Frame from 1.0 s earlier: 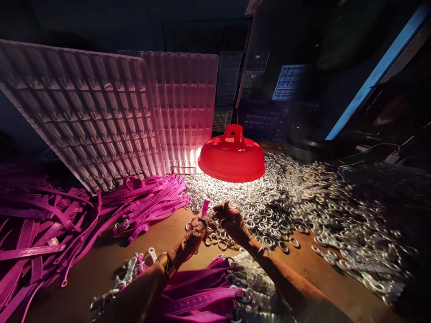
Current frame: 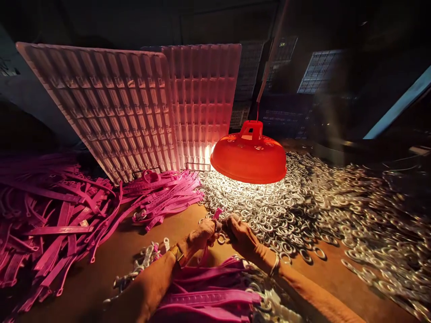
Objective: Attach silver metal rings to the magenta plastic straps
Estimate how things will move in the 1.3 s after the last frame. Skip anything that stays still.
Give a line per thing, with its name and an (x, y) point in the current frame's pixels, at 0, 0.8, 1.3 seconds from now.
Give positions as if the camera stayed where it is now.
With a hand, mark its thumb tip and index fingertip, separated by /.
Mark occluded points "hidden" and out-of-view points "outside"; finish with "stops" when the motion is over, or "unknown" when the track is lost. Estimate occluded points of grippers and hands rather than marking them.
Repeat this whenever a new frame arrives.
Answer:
magenta plastic strap: (215, 218) (222, 226) (221, 229)
silver metal ring: (224, 223) (235, 217) (233, 219)
left hand: (223, 221)/(220, 229) (228, 213)/(220, 227) (227, 217)/(221, 230)
right hand: (226, 228)/(226, 230) (234, 215)/(236, 219) (232, 217)/(233, 223)

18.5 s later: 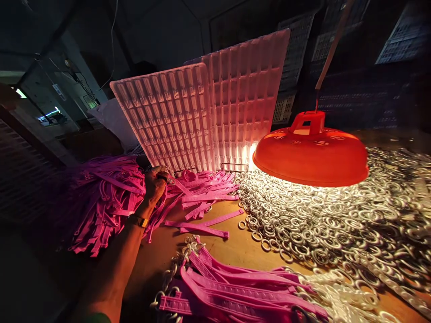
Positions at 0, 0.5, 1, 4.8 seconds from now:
magenta plastic strap: (176, 182) (172, 159) (227, 188) hidden
left hand: (166, 174)/(167, 170) (153, 154)/(154, 151) (202, 178)/(198, 173) unknown

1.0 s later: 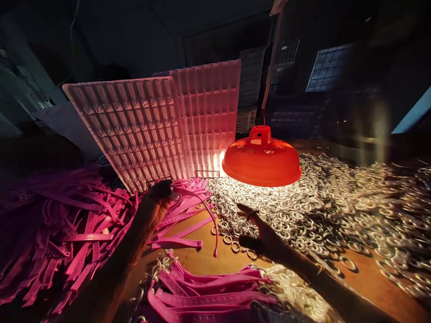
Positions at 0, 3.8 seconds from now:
right hand: (241, 237)/(237, 209) (253, 217)/(252, 221)

